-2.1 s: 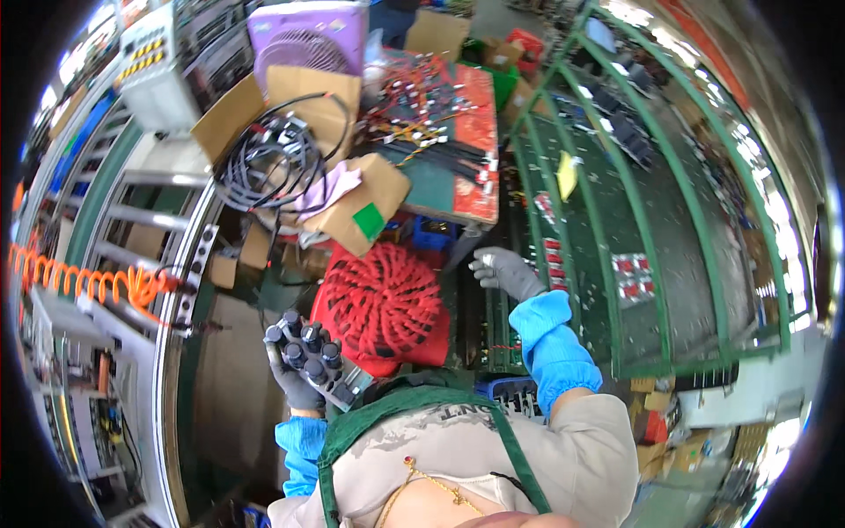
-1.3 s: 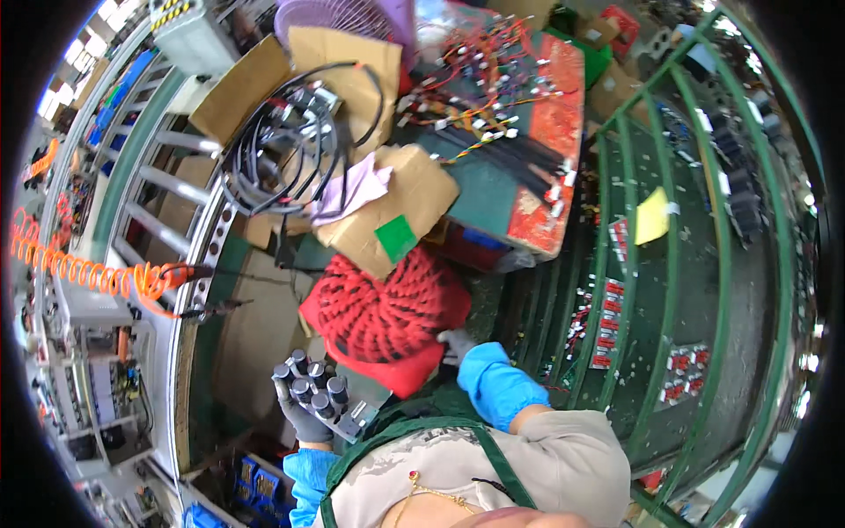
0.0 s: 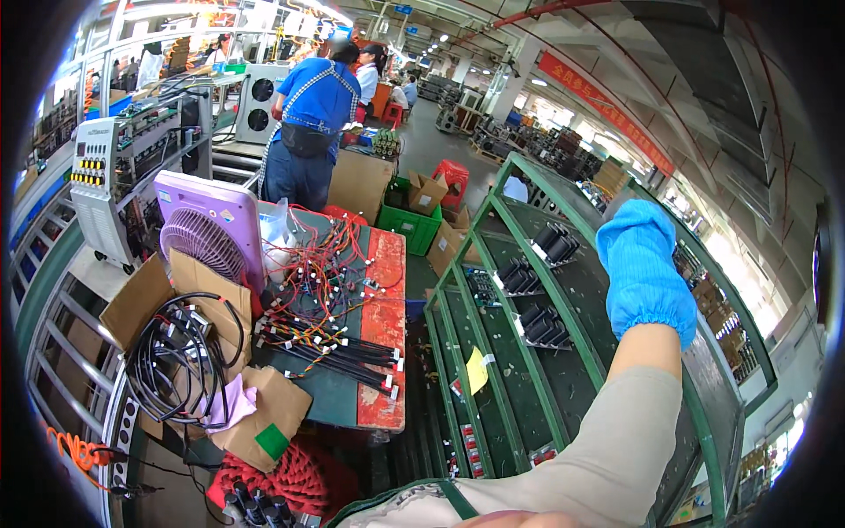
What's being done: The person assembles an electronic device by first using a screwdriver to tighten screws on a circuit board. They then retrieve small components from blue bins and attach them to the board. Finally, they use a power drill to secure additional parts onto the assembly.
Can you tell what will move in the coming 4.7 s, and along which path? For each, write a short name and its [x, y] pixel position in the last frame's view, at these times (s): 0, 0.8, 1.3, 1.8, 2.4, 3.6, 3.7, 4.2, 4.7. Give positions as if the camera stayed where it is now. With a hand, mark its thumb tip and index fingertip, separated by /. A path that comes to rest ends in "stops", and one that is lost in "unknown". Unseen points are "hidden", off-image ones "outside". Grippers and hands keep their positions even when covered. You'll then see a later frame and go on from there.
circuit board with large black capacitors: [261, 508] outside outside outside outside hidden hidden hidden hidden
narrow green circuit board with colored wires: hidden hidden hidden [701, 352] [758, 312] hidden hidden hidden hidden
left hand: [223, 495]/[229, 480] outside/[225, 527] outside outside outside unknown
right hand: [606, 190]/[611, 190] [776, 278]/[776, 270] [737, 349]/[746, 330] [716, 334]/[711, 345] [779, 303]/[773, 299] unknown

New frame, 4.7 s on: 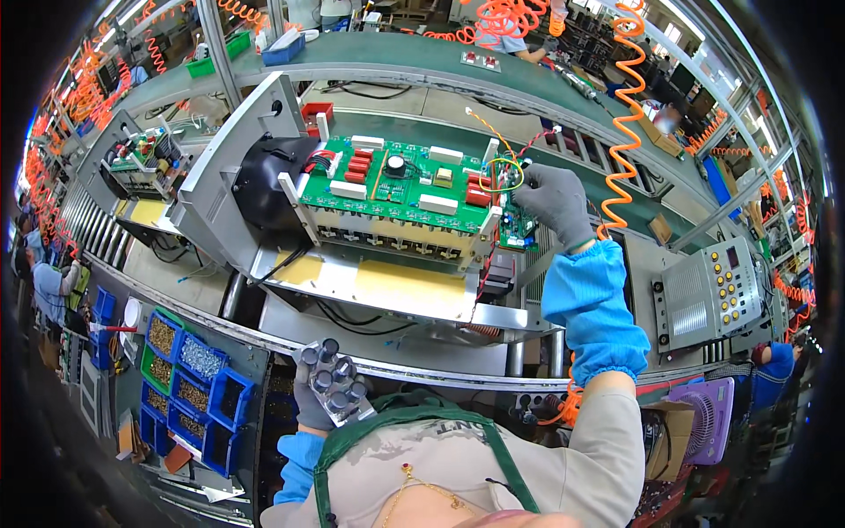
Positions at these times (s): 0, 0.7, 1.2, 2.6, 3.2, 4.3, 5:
circuit board with large black capacitors: [335, 380] [324, 372] [460, 335] [375, 341] [467, 339] [468, 359] [423, 284]
left hand: [297, 360]/[334, 351] [289, 350]/[326, 342] [456, 318]/[485, 313] [350, 317]/[384, 304] [416, 296]/[468, 331] [407, 346]/[418, 327] [361, 304]/[354, 286]
right hand: [520, 187]/[525, 182] [520, 189]/[525, 180] [518, 186]/[520, 179] [505, 243]/[521, 199] [501, 341]/[515, 286] [501, 376]/[505, 336] [450, 304]/[458, 265]

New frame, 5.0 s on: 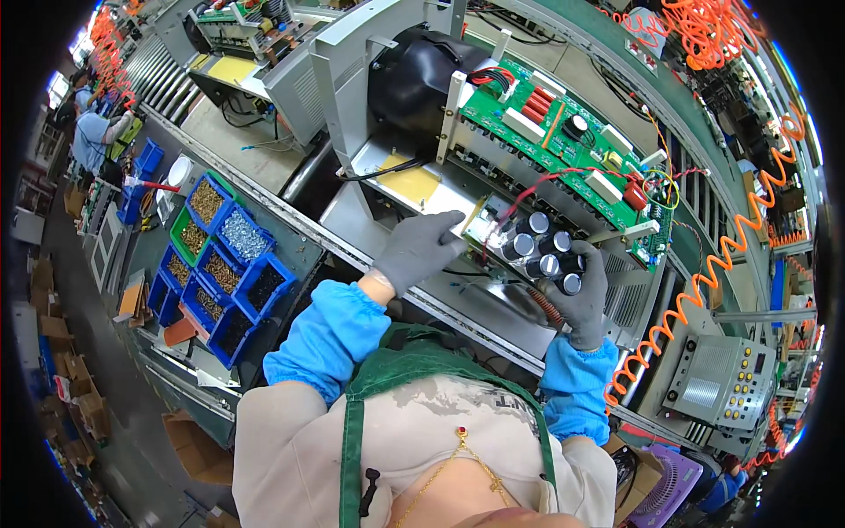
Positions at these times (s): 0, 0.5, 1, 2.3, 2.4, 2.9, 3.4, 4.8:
circuit board with large black capacitors: [528, 248] [533, 255] [525, 248] [500, 264] [499, 263] [541, 248] stops
small circuit board with red capacitors: [637, 51] [637, 51] [637, 51] [637, 51] [636, 50] [636, 43] [642, 128] [329, 148]
small circuit board with red capacitors: [651, 65] [651, 65] [651, 65] [651, 65] [652, 65] [648, 64] [657, 109] [717, 164]
left hand: [464, 244]/[461, 221] [465, 244]/[459, 228] [461, 244]/[457, 232] [438, 215]/[426, 240] [437, 216]/[425, 239] [457, 188]/[451, 209] [637, 158]/[603, 117] [379, 146]/[348, 118]
right hand: [550, 281]/[573, 247] [546, 289]/[593, 254] [544, 297]/[570, 276] [626, 68]/[645, 61] [627, 71]/[644, 61] [649, 74]/[646, 55] [666, 210]/[676, 153] [716, 162]/[715, 121]

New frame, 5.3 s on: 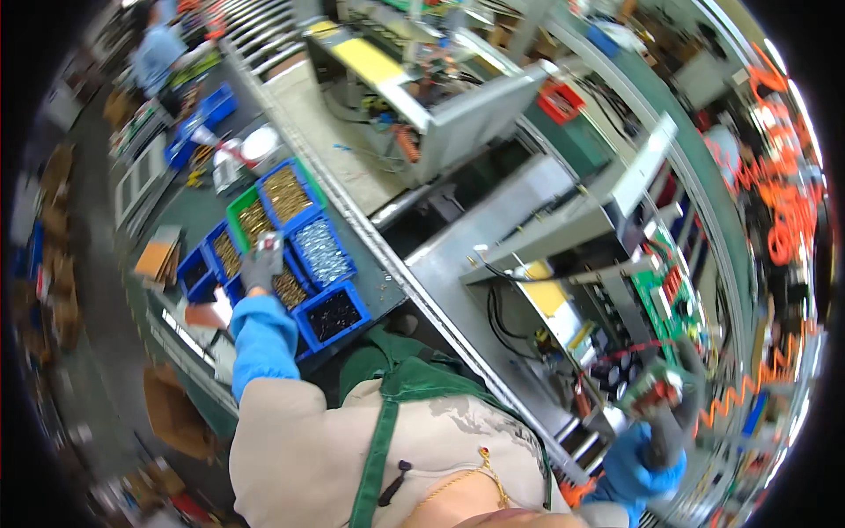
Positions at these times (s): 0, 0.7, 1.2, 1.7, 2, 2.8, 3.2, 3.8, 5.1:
small circuit board with red capacitors: [652, 391] [546, 335] [527, 365] [556, 329] [554, 297] [548, 288] stops
left hand: [268, 251]/[262, 247] [485, 327]/[496, 311] [520, 345]/[525, 339] [536, 284]/[539, 270] [519, 283]/[530, 276] [515, 296]/[519, 271] [516, 310]/[528, 262] [517, 307]/[528, 264] [279, 188]/[274, 188]
right hand: [656, 406]/[678, 348] [547, 339]/[552, 319] [527, 385]/[548, 353] [543, 353]/[574, 327] [545, 323]/[571, 296] [538, 311]/[568, 279] [539, 315]/[577, 278] [548, 320]/[582, 287] [521, 369]/[527, 364]

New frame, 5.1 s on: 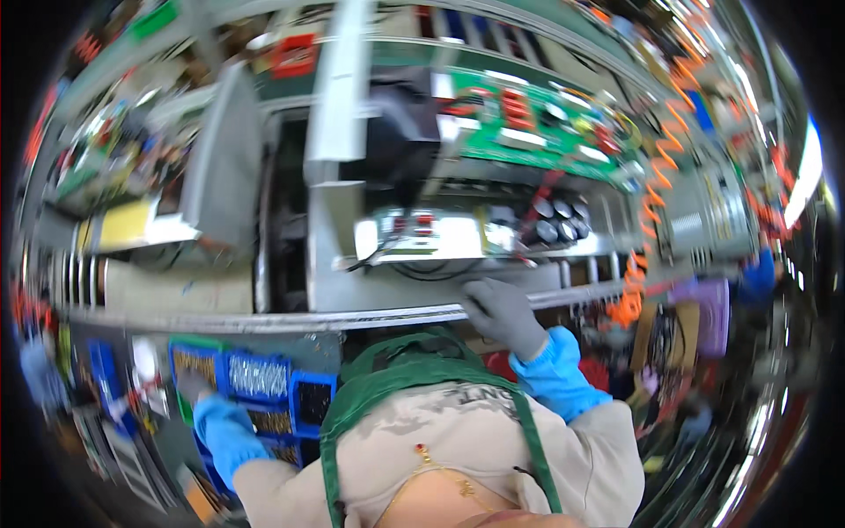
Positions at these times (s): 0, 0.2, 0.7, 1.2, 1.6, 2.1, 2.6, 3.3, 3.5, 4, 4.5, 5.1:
orange and black power drill: hidden hidden hidden hidden [655, 306] [738, 251] [732, 237] [730, 219] [739, 210] [733, 174] [728, 165] [721, 137]
left hand: [191, 368]/[189, 370] [181, 378]/[177, 374] [205, 364]/[200, 355] [214, 407]/[214, 408] [512, 277]/[496, 255] [605, 233]/[605, 227] [594, 225]/[597, 238] [615, 209]/[614, 215] [626, 198]/[622, 204] [606, 195]/[613, 180] stops
right hand: [467, 302]/[468, 293] [475, 310]/[479, 300] [522, 335]/[523, 330] [588, 318]/[585, 315] [651, 310]/[653, 308] [761, 270]/[760, 227] [763, 257]/[754, 194] [757, 239]/[735, 216] [773, 230]/[757, 202] [756, 185]/[740, 131] [742, 173]/[721, 118] [733, 142]/[699, 93]

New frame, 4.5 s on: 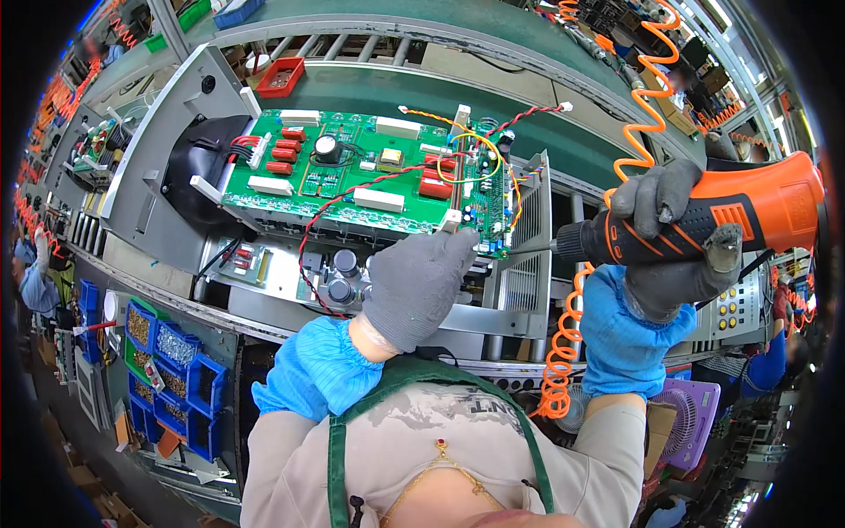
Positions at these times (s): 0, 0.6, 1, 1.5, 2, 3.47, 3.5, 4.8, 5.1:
orange and black power drill: [700, 220] [667, 148] [681, 190] [657, 221] [677, 238] [673, 245] [672, 245] [664, 204] [649, 197]
left hand: [469, 260]/[474, 239] [466, 264]/[472, 241] [475, 281]/[477, 258] [444, 291]/[479, 258] [453, 284]/[478, 270] [474, 316]/[472, 301] [475, 316]/[473, 300] [479, 298]/[467, 268] [480, 296]/[474, 270]
right hand: [729, 240]/[693, 122] [690, 151]/[615, 62] [727, 216]/[637, 78] [737, 253]/[662, 94] [743, 264]/[703, 133] [745, 270]/[709, 143] [743, 268]/[707, 143] [743, 232]/[680, 94] [734, 258]/[663, 73]

